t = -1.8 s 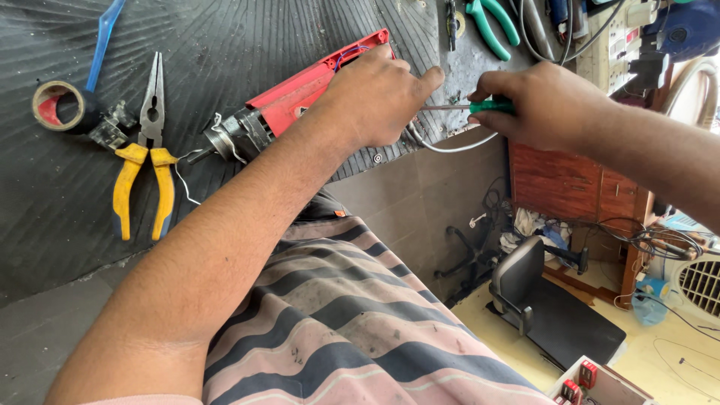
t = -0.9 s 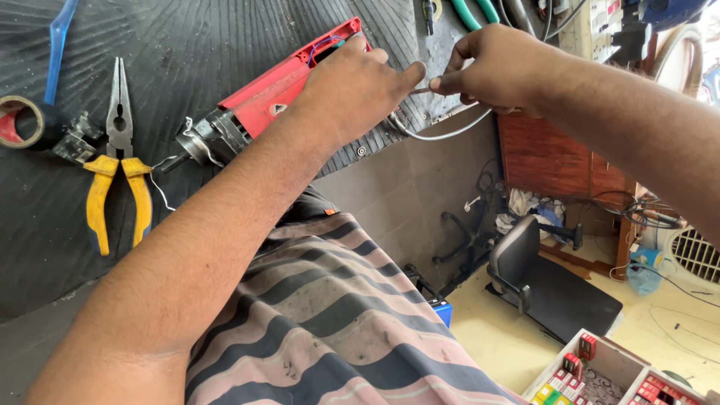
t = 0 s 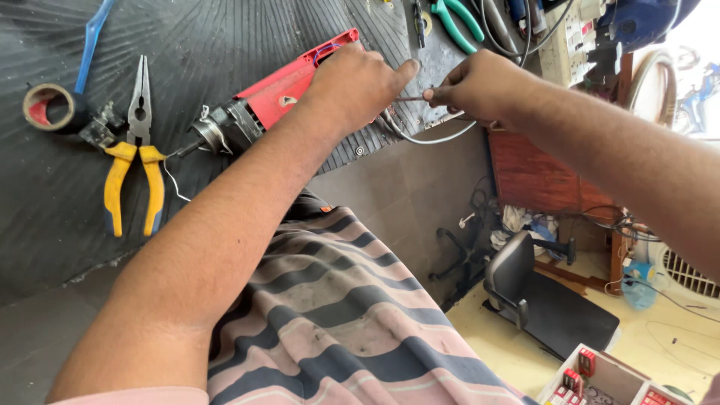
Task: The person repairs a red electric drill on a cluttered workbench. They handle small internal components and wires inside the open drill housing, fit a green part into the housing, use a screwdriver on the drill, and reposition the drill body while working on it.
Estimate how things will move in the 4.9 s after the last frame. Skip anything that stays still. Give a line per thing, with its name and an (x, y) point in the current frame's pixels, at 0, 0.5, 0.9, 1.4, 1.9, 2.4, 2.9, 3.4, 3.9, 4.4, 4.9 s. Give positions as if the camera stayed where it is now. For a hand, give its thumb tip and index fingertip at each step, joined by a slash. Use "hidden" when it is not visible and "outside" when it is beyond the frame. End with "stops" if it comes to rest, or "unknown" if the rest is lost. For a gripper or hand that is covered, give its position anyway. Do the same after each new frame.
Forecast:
red electric drill: (286, 94) (282, 97) (279, 94) (285, 99) (285, 99) (285, 99) (285, 99) (295, 101) (301, 95) (301, 96) (307, 91)
green-handled screwdriver: (430, 98) (431, 100) (429, 101) (473, 81) (446, 110) (462, 66) (514, 33) (521, 0) stops
red drill handle cover: hidden hidden hidden hidden outside outside (348, 11) (358, 60) (365, 57) (344, 70) (352, 75)
left hand: (384, 91)/(410, 62) (384, 90)/(413, 62) (378, 85)/(406, 61) (372, 51)/(402, 10) (368, 69)/(376, 10) (260, 1)/outside (351, 81)/(354, 65) (377, 112)/(373, 102) (323, 146)/(273, 49) (306, 132)/(275, 67) (302, 123)/(311, 58)
right hand: (424, 102)/(445, 102) (443, 107)/(446, 87) (424, 100)/(438, 105) (441, 93)/(443, 108) (383, 153)/(403, 140) (393, 113)/(409, 96) (415, 81)/(421, 56) (380, 92)/(378, 50) (367, 106)/(362, 38) (336, 115)/(300, 55) (340, 116)/(298, 30)

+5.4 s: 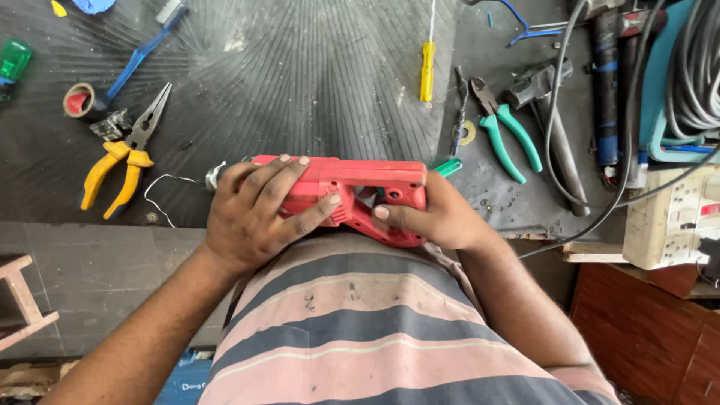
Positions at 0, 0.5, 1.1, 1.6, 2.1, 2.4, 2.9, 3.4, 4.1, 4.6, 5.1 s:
red electric drill: (309, 186) (300, 208) (297, 193) (311, 205) (307, 197) (311, 203) (307, 195) (309, 192) (313, 165) stops
red drill handle cover: (377, 200) (374, 227) (375, 199) (374, 196) (371, 203) (372, 196) (369, 181) (375, 177) (371, 222) (368, 228) (368, 230)
left hand: (321, 218)/(335, 190) (358, 233)/(367, 195) (366, 177)/(368, 156) (359, 165)/(362, 151) (360, 178)/(361, 163) (361, 169)/(355, 150) (359, 147)/(356, 138) (378, 155)/(373, 138) (385, 261)/(406, 227) (388, 258)/(405, 238) (386, 260)/(404, 237)
right hand: (380, 215)/(373, 191) (368, 251)/(359, 231) (368, 210)/(361, 194) (376, 198)/(357, 186) (364, 203)/(354, 191) (368, 192)/(357, 189) (401, 178)/(402, 146) (375, 174)/(382, 147) (366, 250)/(363, 220) (364, 254)/(356, 216) (358, 251)/(355, 214)

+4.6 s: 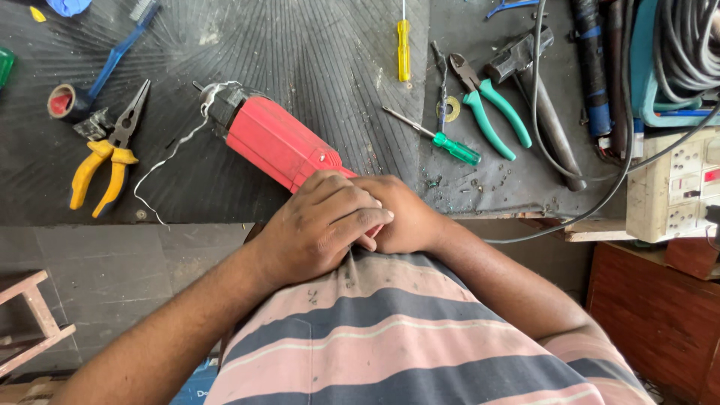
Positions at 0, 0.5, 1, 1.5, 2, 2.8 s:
red drill handle cover: (349, 208) (349, 210) (349, 208) (354, 205) (350, 188) (355, 156)
left hand: (371, 238)/(386, 216) (371, 241)/(386, 215) (371, 239)/(387, 217) (377, 230)/(391, 209) (339, 191)/(347, 134) (333, 115)/(316, 112)
right hand: (353, 240)/(342, 202) (346, 237)/(340, 199) (349, 239)/(342, 199) (356, 232)/(350, 194) (353, 210)/(351, 183) (366, 173)/(384, 140)

